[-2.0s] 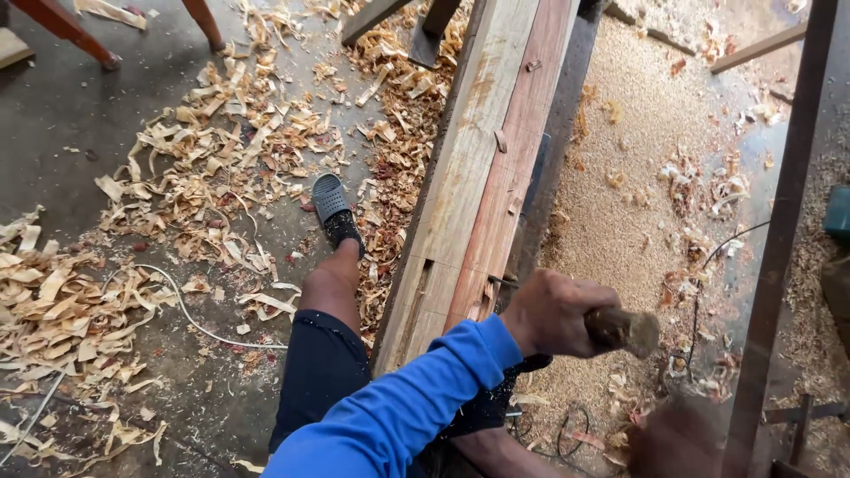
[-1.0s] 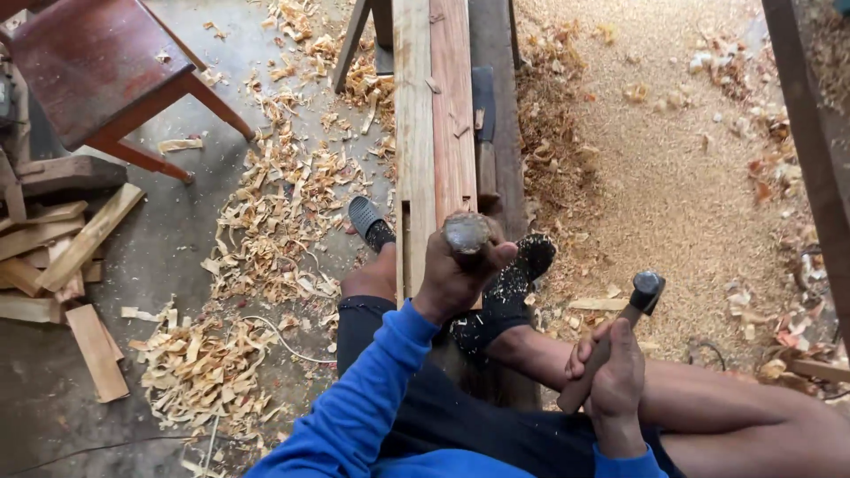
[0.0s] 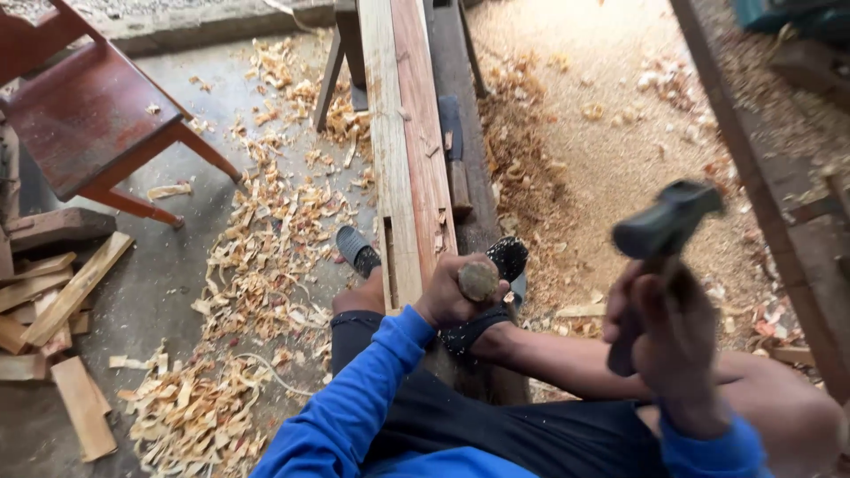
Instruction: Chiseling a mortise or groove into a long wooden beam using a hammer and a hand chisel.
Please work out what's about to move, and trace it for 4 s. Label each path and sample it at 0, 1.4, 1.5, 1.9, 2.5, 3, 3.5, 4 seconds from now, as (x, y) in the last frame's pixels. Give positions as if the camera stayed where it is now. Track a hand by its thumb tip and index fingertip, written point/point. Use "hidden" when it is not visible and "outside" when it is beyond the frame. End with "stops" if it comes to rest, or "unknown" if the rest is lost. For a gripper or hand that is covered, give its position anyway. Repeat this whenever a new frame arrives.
claw hammer: (653, 272) (629, 330) (626, 354) (601, 338) (590, 325) (582, 322) (581, 326) (589, 323)
narrow chisel with wooden handle: (474, 280) (473, 267) (466, 279) (434, 246) (499, 192) (477, 230) (476, 216) (474, 192)
wide chisel with thick wooden handle: (454, 159) (454, 159) (454, 159) (454, 159) (454, 159) (454, 159) (460, 159) (433, 108)
left hand: (505, 286)/(493, 282) (510, 271)/(508, 256) (508, 290)/(499, 281) (477, 250)/(463, 237) (489, 229)/(507, 220) (493, 268)/(493, 267) (472, 222)/(477, 179) (441, 124)/(435, 102)
right hand: (653, 282)/(629, 278) (617, 337)/(598, 340) (620, 357)/(596, 359) (603, 336)/(584, 348) (589, 324)/(573, 336) (582, 319)/(566, 333) (579, 321)/(566, 337) (590, 319)/(572, 334)

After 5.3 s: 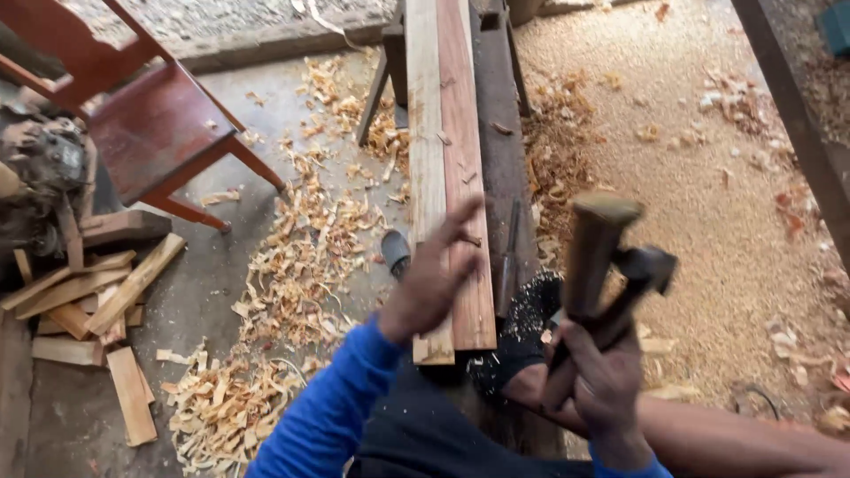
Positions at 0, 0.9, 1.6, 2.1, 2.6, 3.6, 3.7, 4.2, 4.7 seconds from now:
claw hammer: (614, 316) (625, 339) (616, 337) (613, 341) (613, 336) (608, 335) (608, 336) (608, 336) (496, 294)
wide chisel with thick wooden handle: (588, 266) (525, 270) (542, 286) (521, 277) (544, 283) (549, 282) (548, 281) (553, 290) (426, 270)
left hand: (482, 251)/(461, 189) (561, 282)/(545, 252) (569, 294)/(557, 252) (558, 286)/(540, 255) (572, 298)/(562, 265) (575, 298)/(558, 259) (575, 298)/(557, 258) (575, 303)/(562, 259) (472, 272)/(450, 256)
right hand: (569, 324)/(580, 308) (582, 343)/(597, 337) (572, 343)/(587, 335) (573, 345)/(587, 334) (573, 345)/(588, 333) (570, 345)/(585, 332) (568, 346)/(586, 331) (569, 345)/(584, 333) (481, 331)/(519, 305)

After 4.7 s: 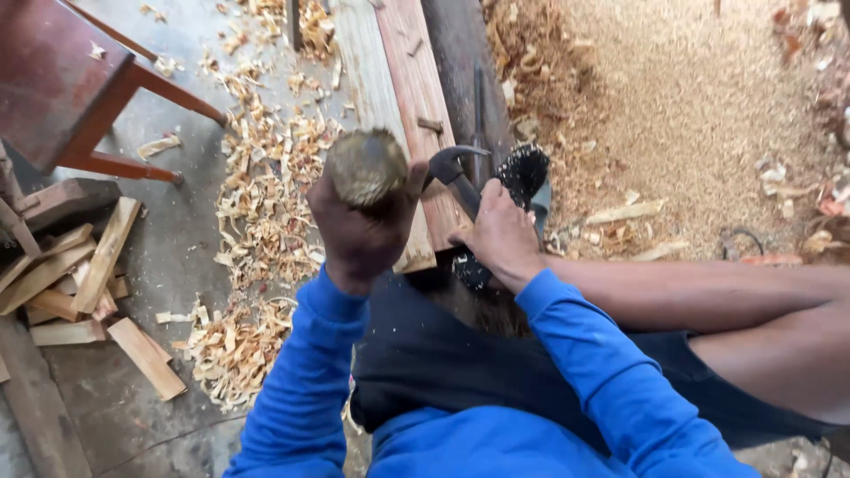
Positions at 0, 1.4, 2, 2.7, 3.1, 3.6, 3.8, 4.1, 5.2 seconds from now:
claw hammer: (465, 193) (619, 184) (606, 156) (580, 159) (586, 148) (584, 147) (583, 146) (582, 145) (585, 199)
wide chisel with thick wooden handle: (368, 179) (509, 268) (491, 231) (499, 229) (522, 210) (522, 204) (523, 204) (524, 200) (522, 297)
left hand: (423, 170)/(391, 155) (556, 291)/(567, 261) (550, 245)/(533, 201) (558, 229)/(549, 194) (582, 208)/(582, 161) (584, 197)/(583, 150) (582, 196)/(583, 150) (584, 184)/(590, 146) (564, 353)/(572, 319)
right hand: (455, 236)/(492, 199) (606, 250)/(626, 227) (573, 241)/(599, 216) (559, 235)/(588, 192) (570, 244)/(599, 198) (583, 227)/(598, 196) (580, 233)/(596, 200) (589, 229)/(602, 200) (545, 217)/(584, 220)

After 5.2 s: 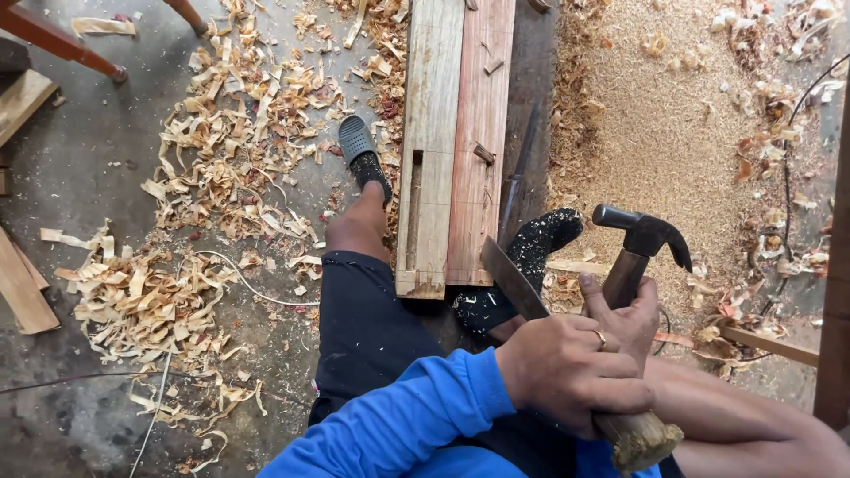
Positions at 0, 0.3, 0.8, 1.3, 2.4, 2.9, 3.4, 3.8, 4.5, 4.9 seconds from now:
claw hammer: (627, 270) (628, 269) (690, 274) hidden (738, 235) (644, 277) (607, 299) (601, 299) (595, 299) outside
wide chisel with thick wooden handle: (574, 356) (576, 358) (593, 313) (574, 287) (538, 210) (534, 163) (573, 222) (556, 204) (568, 218) (550, 184)
left hand: (604, 422)/(636, 398) (599, 429)/(645, 398) (635, 357)/(645, 313) (639, 325)/(637, 279) (567, 235)/(561, 219) (562, 165)/(566, 144) (602, 255)/(607, 227) (580, 232)/(580, 212) (598, 246)/(603, 214) (581, 218)/(576, 195)
right hand: (584, 273)/(615, 287) (587, 272)/(616, 283) (631, 315)/(668, 296) (562, 313)/(569, 305) (742, 298)/(726, 274) (618, 308)/(615, 304) (604, 303)/(585, 305) (600, 302)/(580, 306) (592, 302)/(572, 307) outside

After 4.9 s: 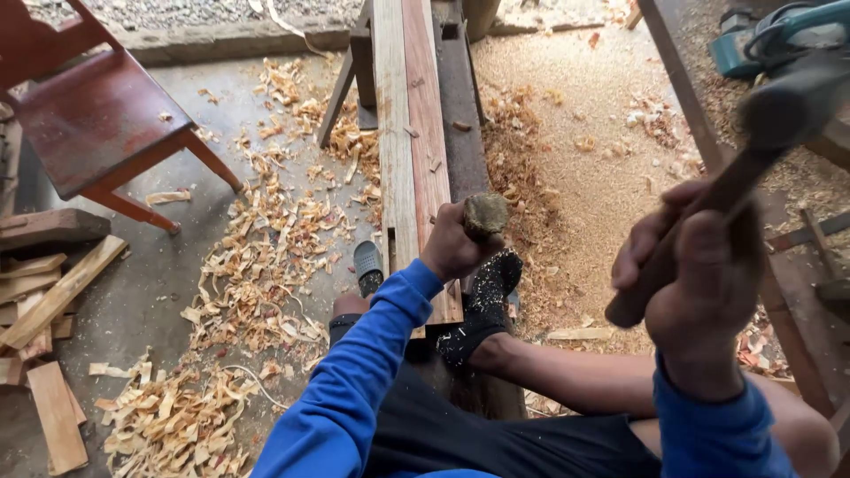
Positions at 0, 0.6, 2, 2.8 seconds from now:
claw hammer: (724, 193) (783, 180) (556, 323) (552, 325)
wide chisel with thick wooden handle: (479, 220) (464, 210) (474, 151) (498, 201)
left hand: (506, 238)/(501, 225) (489, 224)/(482, 217) (493, 158)/(486, 150) (525, 214)/(517, 201)
right hand: (693, 225)/(664, 208) (617, 186)/(648, 210) (556, 332)/(541, 343) (551, 333)/(537, 346)

